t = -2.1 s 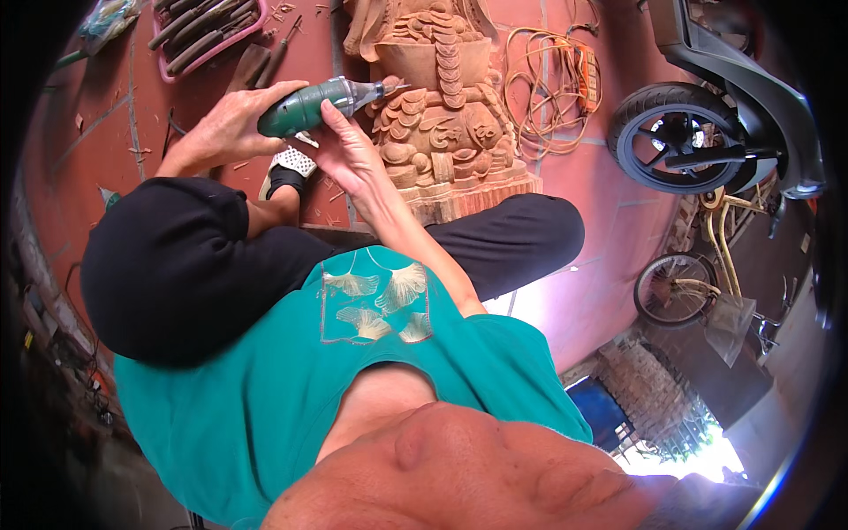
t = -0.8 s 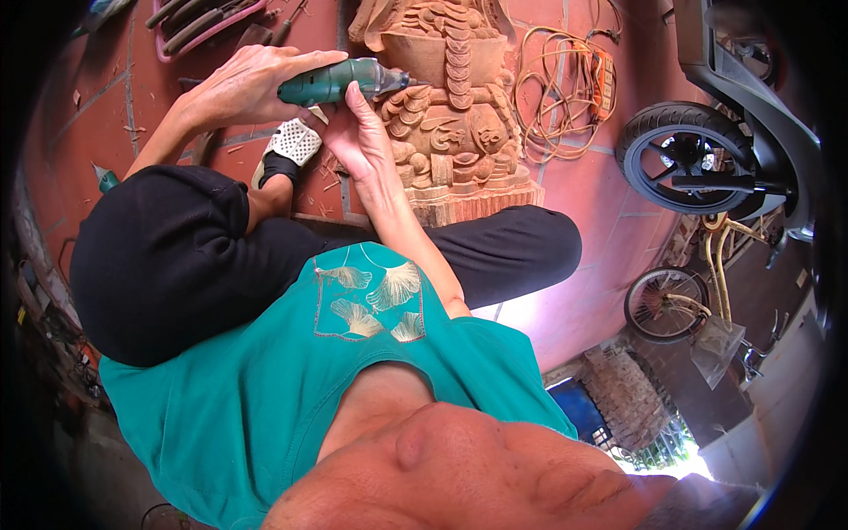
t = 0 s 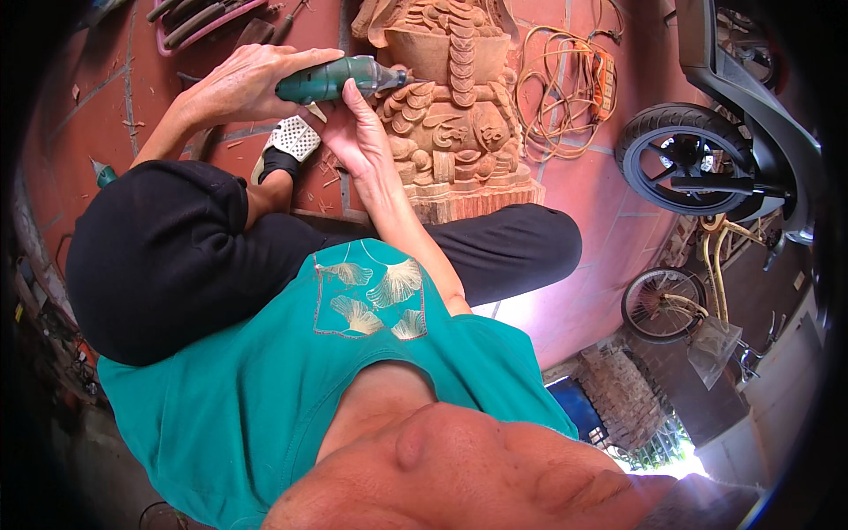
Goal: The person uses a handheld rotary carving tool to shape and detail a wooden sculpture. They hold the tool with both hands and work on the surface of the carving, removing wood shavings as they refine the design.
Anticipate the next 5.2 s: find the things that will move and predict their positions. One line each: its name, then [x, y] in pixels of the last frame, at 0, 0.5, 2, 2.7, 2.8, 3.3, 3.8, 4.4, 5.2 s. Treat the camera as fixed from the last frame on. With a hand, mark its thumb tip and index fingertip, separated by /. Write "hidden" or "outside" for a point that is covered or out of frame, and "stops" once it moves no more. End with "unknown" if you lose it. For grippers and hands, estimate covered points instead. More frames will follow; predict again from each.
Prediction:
green rotary carving tool: [337, 79] [332, 81] [348, 78] [366, 73] [364, 73] [357, 73] [354, 74] [349, 75] [330, 89]
left hand: [293, 109]/[339, 50] [289, 111]/[335, 52] [298, 104]/[355, 45] [319, 103]/[376, 38] [316, 106]/[369, 38] [310, 103]/[364, 40] [306, 101]/[360, 40] [297, 101]/[355, 44] [293, 124]/[325, 61]

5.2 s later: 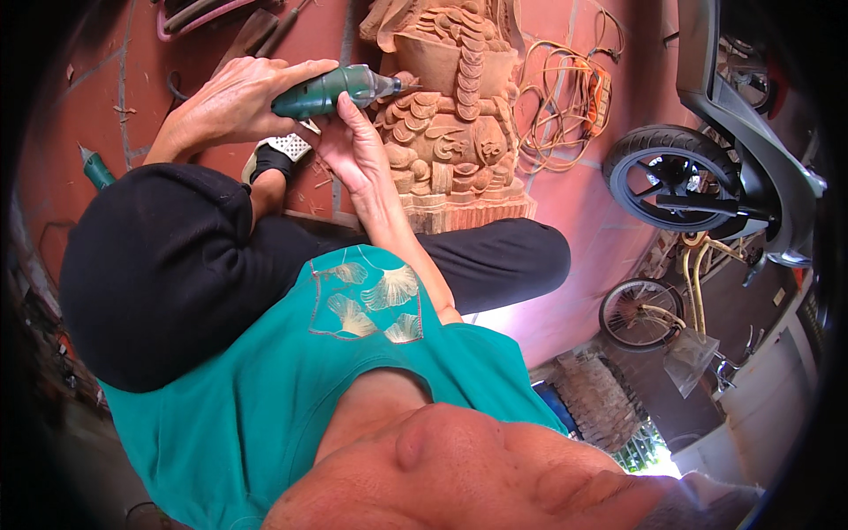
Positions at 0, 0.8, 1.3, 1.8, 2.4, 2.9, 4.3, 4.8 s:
green rotary carving tool: [334, 91] [328, 99] stops
left hand: [294, 125]/[332, 62] [274, 130]/[327, 65] [267, 131]/[322, 67] [267, 131]/[326, 66] [266, 138]/[322, 70] stops
right hand: [342, 95]/[329, 77] [337, 107]/[327, 87] [335, 109]/[323, 90] [335, 110]/[324, 89] [330, 113]/[320, 91] [331, 115]/[321, 93] [332, 123]/[321, 101] [332, 117]/[321, 100]

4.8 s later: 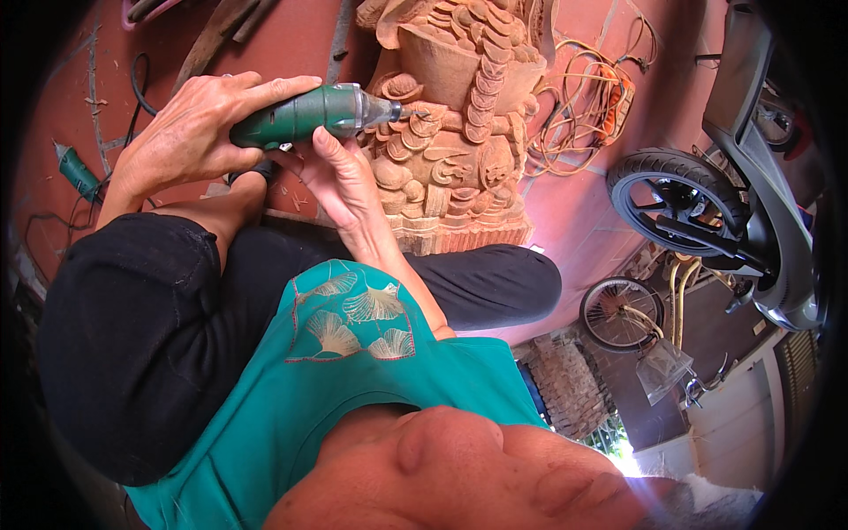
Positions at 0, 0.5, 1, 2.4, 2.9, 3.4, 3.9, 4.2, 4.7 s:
right hand: [315, 132]/[304, 102] [312, 129]/[305, 95] [307, 126]/[301, 93] [325, 125]/[318, 91] [328, 120]/[318, 89] [325, 123]/[318, 92] [319, 134]/[310, 98] stops

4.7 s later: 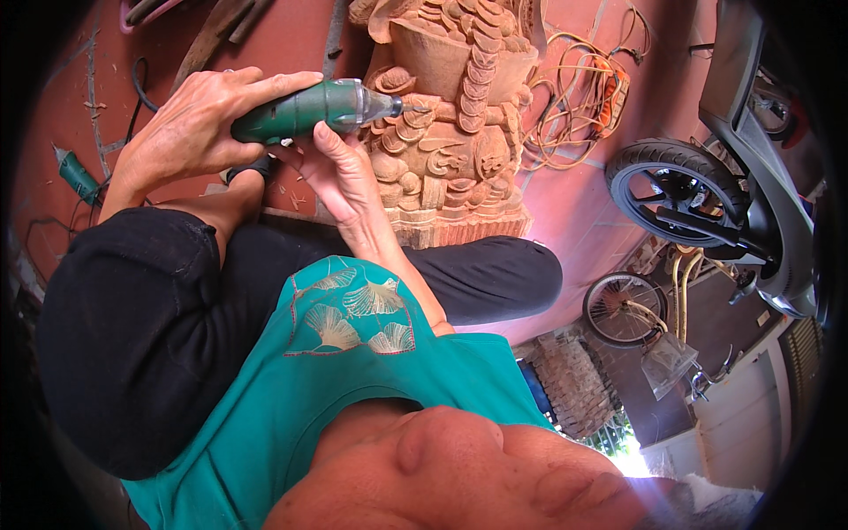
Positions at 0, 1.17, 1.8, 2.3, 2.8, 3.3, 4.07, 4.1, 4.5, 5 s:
left hand: [246, 146]/[314, 73] [245, 141]/[317, 67] [256, 135]/[323, 60] [249, 140]/[318, 66] [241, 147]/[310, 73] [240, 152]/[302, 78] [237, 155]/[295, 80] [238, 154]/[294, 79] [235, 149]/[296, 75] [238, 147]/[296, 72]
right hand: [316, 127]/[310, 95] [319, 122]/[314, 88] [325, 112]/[320, 83] [319, 119]/[318, 86] [314, 126]/[307, 94] [308, 129]/[300, 98] unknown

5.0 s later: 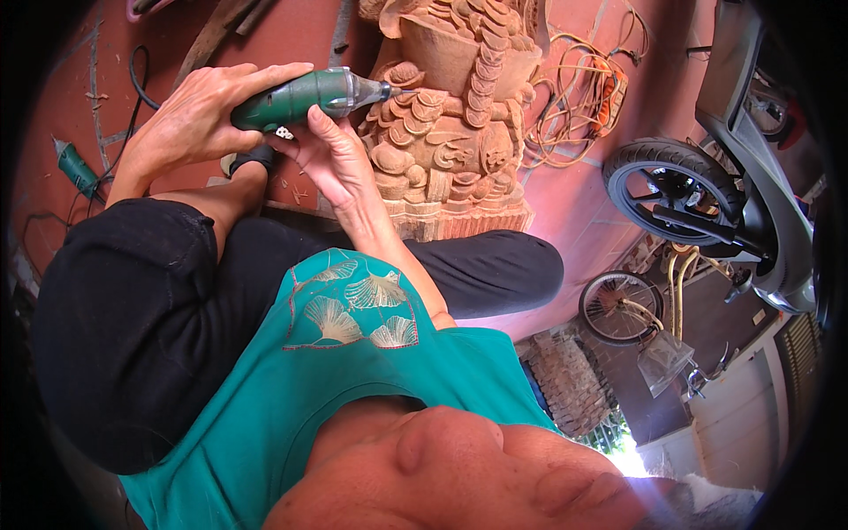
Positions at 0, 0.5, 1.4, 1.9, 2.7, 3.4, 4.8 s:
left hand: [245, 136]/[307, 63] [248, 131]/[312, 60] [247, 154]/[284, 73] [271, 142]/[303, 67] [280, 139]/[313, 66] [274, 147]/[302, 71] [262, 151]/[287, 78]
right hand: [311, 110]/[304, 80] [318, 108]/[311, 81] [299, 108]/[291, 84] [314, 101]/[302, 79] [325, 100]/[311, 81] [314, 105]/[305, 85] [298, 104]/[288, 89]

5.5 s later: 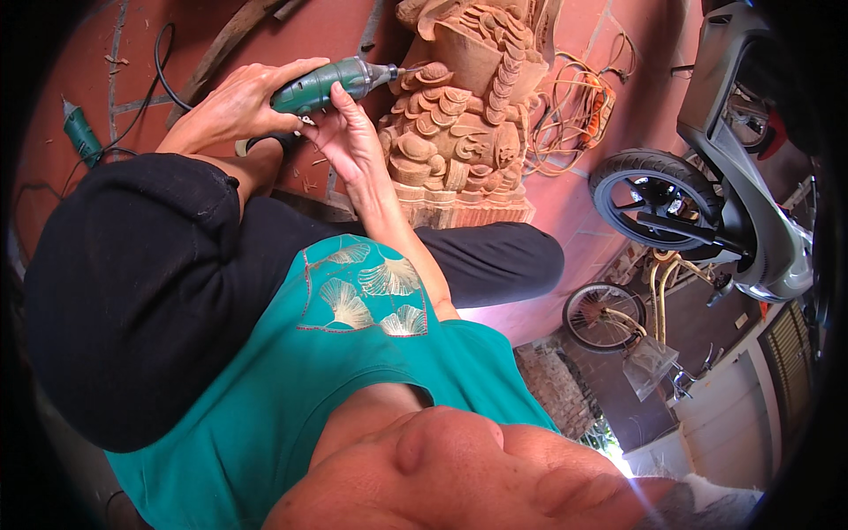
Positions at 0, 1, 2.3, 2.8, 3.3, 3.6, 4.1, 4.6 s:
green rotary carving tool: [331, 83] [348, 83] [348, 76] [345, 74] [344, 75] [346, 77] [345, 83] [352, 79]
left hand: [293, 128]/[326, 60] [303, 118]/[345, 55] [306, 116]/[343, 52] [304, 115]/[338, 51] [302, 115]/[340, 51] [303, 116]/[340, 52] [300, 120]/[342, 57] [307, 114]/[351, 52]

